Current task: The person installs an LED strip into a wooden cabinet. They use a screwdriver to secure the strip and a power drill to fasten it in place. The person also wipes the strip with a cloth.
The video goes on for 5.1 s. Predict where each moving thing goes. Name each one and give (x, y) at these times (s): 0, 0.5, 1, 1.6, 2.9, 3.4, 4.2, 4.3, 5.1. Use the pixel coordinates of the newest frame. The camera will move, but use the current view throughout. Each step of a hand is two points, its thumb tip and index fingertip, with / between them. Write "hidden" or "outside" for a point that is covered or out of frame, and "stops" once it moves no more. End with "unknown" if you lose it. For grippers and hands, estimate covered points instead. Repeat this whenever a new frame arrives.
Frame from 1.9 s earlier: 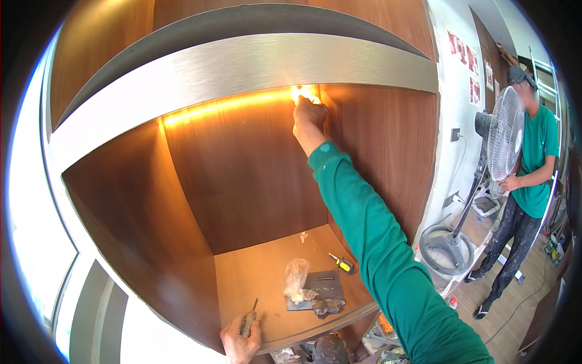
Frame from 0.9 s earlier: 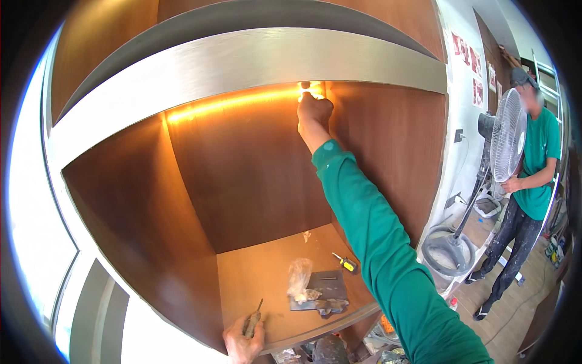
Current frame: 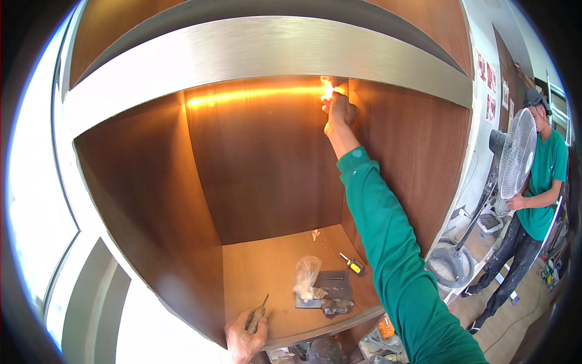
orange cordless drill: (387, 327) (387, 327) (387, 327) (387, 327) (387, 327) (387, 327) (387, 327) (387, 327) (446, 322)
worn utility knife: (257, 317) (258, 316) (256, 317) (257, 317) (252, 310) (239, 301) (232, 303) (231, 304) (246, 307)
left hand: (264, 319)/(256, 312) (265, 320)/(256, 312) (262, 319)/(255, 312) (262, 320)/(256, 313) (252, 315)/(247, 310) (239, 307)/(235, 302) (236, 309)/(231, 303) (236, 310)/(230, 304) (249, 311)/(243, 305)
right hand: (331, 93)/(329, 98) (332, 92)/(330, 96) (327, 92)/(329, 96) (331, 96)/(333, 96) (390, 268)/(389, 263) (427, 326)/(423, 326) (400, 302)/(401, 298) (396, 315)/(395, 308) (422, 338)/(423, 325)

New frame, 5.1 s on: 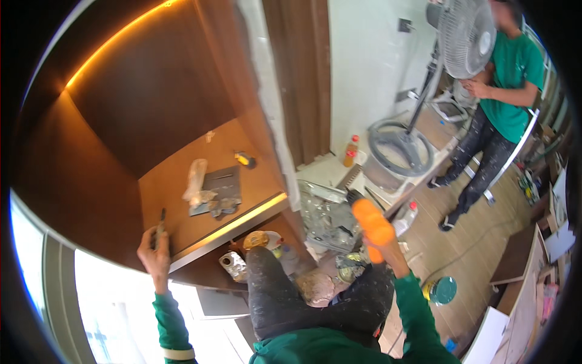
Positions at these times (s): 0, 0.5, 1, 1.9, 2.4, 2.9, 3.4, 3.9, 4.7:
orange cordless drill: (371, 223) (388, 259) (382, 266) (304, 313) (291, 308) (288, 297) (200, 79) (204, 21) (204, 19)
worn utility knife: (159, 229) (151, 219) (164, 199) (162, 207) stops
left hand: (162, 232)/(159, 228) (154, 221)/(152, 217) (165, 198)/(158, 193) (257, 242)/(259, 259) (254, 243)/(255, 248) (251, 225)/(251, 230) (161, 33)/(179, 38) outside/(191, 2) (174, 5)/(192, 2)
right hand: (362, 238)/(363, 221) (378, 270)/(361, 255) (367, 281)/(348, 263) (296, 302)/(293, 292) (292, 295)/(288, 281) (286, 288)/(286, 271) (176, 90)/(184, 80) (182, 28)/(192, 21) (184, 32)/(189, 27)

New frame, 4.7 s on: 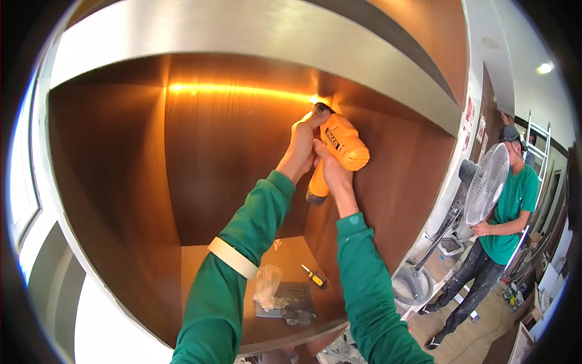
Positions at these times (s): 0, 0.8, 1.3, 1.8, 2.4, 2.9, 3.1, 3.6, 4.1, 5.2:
orange cordless drill: (338, 143) (344, 138) (340, 141) (339, 141) (340, 142) (361, 277) (384, 326) (430, 355) (445, 355) (420, 360)
long thin screw: (295, 289) (295, 289) (295, 289) (295, 289) (295, 289) (295, 289) (295, 289) (295, 289) (295, 289) (382, 307)
left hand: (324, 111)/(334, 118) (330, 111)/(338, 118) (325, 111)/(335, 117) (325, 108)/(329, 119) (324, 110)/(332, 120) (340, 195)/(346, 216) (313, 183)/(309, 188) (295, 130)/(280, 101) (269, 238)/(269, 237) (374, 313)/(378, 303)
right hand: (314, 141)/(318, 138) (324, 136)/(326, 128) (317, 138)/(322, 130) (316, 135)/(316, 137) (317, 136)/(319, 136) (336, 284)/(336, 262) (360, 341)/(355, 314) outside/(413, 348) outside/(427, 352) outside/(396, 359)

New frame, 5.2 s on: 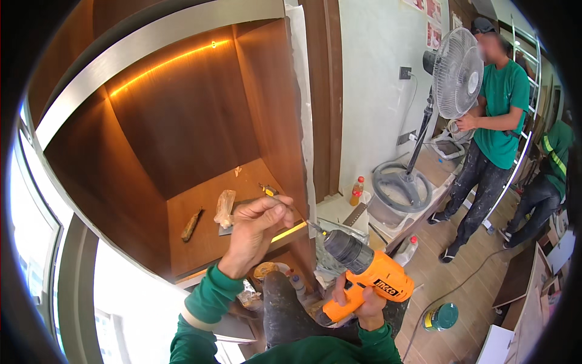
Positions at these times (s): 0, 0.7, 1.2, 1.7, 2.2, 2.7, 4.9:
orange cordless drill: (373, 274) (368, 281) (319, 232) (252, 100) (249, 82) (243, 79) (248, 60)
long thin screw: (281, 202) (303, 218) (255, 147) hidden hidden hidden hidden
left hand: (279, 210)/(288, 201) (293, 212)/(301, 212) (254, 151)/(266, 152) (223, 59)/(233, 56) (225, 53)/(232, 48) (222, 53)/(226, 47) (225, 54)/(235, 61)
right hand: (374, 292)/(346, 269) (359, 299)/(342, 270) (292, 241)/(300, 215) (226, 102)/(236, 98) (225, 85)/(234, 80) (223, 82)/(232, 80) (229, 67)/(234, 62)

